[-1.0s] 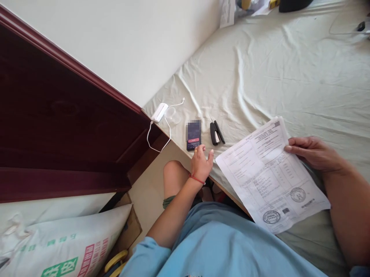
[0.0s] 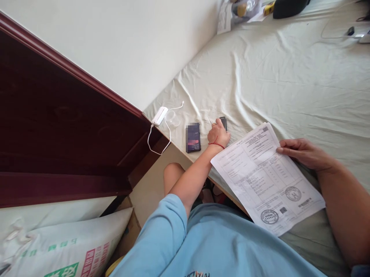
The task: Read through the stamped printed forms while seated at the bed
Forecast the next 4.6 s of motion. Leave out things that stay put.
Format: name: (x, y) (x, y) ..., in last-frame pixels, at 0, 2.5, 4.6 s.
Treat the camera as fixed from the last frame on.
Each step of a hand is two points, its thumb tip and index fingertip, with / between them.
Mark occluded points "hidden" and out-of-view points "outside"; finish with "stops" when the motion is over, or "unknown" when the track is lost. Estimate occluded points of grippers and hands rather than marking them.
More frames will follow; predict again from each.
stamped printed forms: (268, 179) (268, 164) (251, 176)
black stapler: (223, 127) (223, 118) (223, 118)
left hand: (225, 132)/(221, 124) (170, 236)/(169, 237) (230, 189)/(234, 197)
right hand: (275, 155)/(277, 155) (284, 141)/(286, 143) (272, 137)/(275, 133)

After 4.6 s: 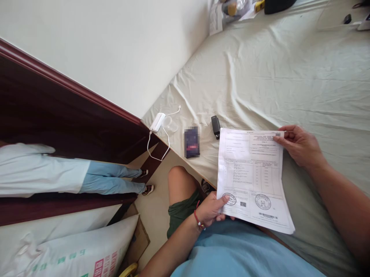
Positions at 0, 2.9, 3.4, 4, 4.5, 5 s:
stamped printed forms: (253, 179) (252, 173) stops
right hand: (272, 137)/(275, 133) (269, 140)/(274, 143) (278, 143)/(281, 142) (291, 159)/(286, 161) (273, 135)/(274, 133) (269, 141)/(276, 143)

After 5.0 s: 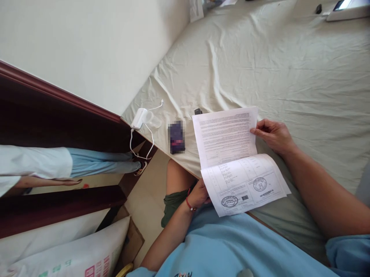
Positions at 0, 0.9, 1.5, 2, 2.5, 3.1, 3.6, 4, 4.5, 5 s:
left hand: (220, 184)/(220, 190) (220, 183)/(221, 187) (219, 183)/(220, 187) (220, 187)/(222, 177) (224, 189)/(223, 180) (224, 189)/(224, 179) (221, 185)/(221, 187) (220, 183)/(221, 187) (219, 185)/(219, 179) (216, 179)/(219, 183)
right hand: (249, 130)/(255, 132) (253, 129)/(258, 129) (260, 140)/(259, 138) (270, 152)/(262, 156) (252, 127)/(255, 126) (252, 129)/(258, 128) (250, 129)/(255, 131) (253, 130)/(258, 129) (278, 169)/(275, 170) (263, 127)/(253, 124)

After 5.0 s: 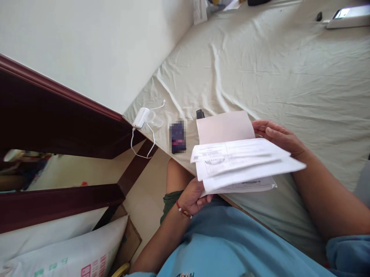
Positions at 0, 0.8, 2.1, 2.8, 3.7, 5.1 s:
stamped printed forms: (236, 155) (238, 151) (239, 164) (239, 169) (243, 174) (236, 158)
left hand: (216, 178)/(219, 183) (226, 182)/(229, 186) (213, 145)/(219, 146) (210, 145)/(216, 145) (208, 147)/(216, 157) unknown
right hand: (263, 129)/(253, 126) (255, 141)/(246, 134) (254, 124)/(256, 109) (212, 135)/(210, 138) (199, 139)/(204, 144) (211, 124)/(211, 127)

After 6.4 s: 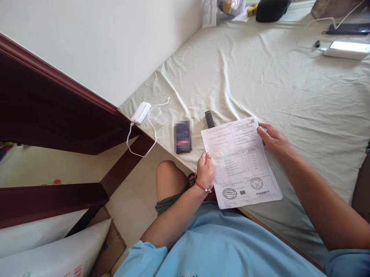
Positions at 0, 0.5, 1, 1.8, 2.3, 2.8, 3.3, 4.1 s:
right hand: (256, 127)/(252, 125) (246, 134)/(246, 136) (248, 135)/(253, 142) (249, 137)/(259, 142) (248, 139)/(257, 144) (248, 137)/(256, 142) (249, 136)/(252, 139) (249, 135)/(250, 136)

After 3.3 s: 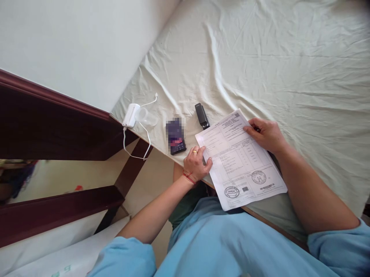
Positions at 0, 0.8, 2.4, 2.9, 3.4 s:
stamped printed forms: (239, 160) (239, 159) (229, 169) (221, 170) (238, 162)
left hand: (208, 157)/(205, 147) (210, 164)/(208, 157) unknown
right hand: (245, 128)/(249, 131) (244, 127)/(247, 127) (269, 210)/(218, 173) (227, 151)/(224, 152) (247, 127)/(248, 129)

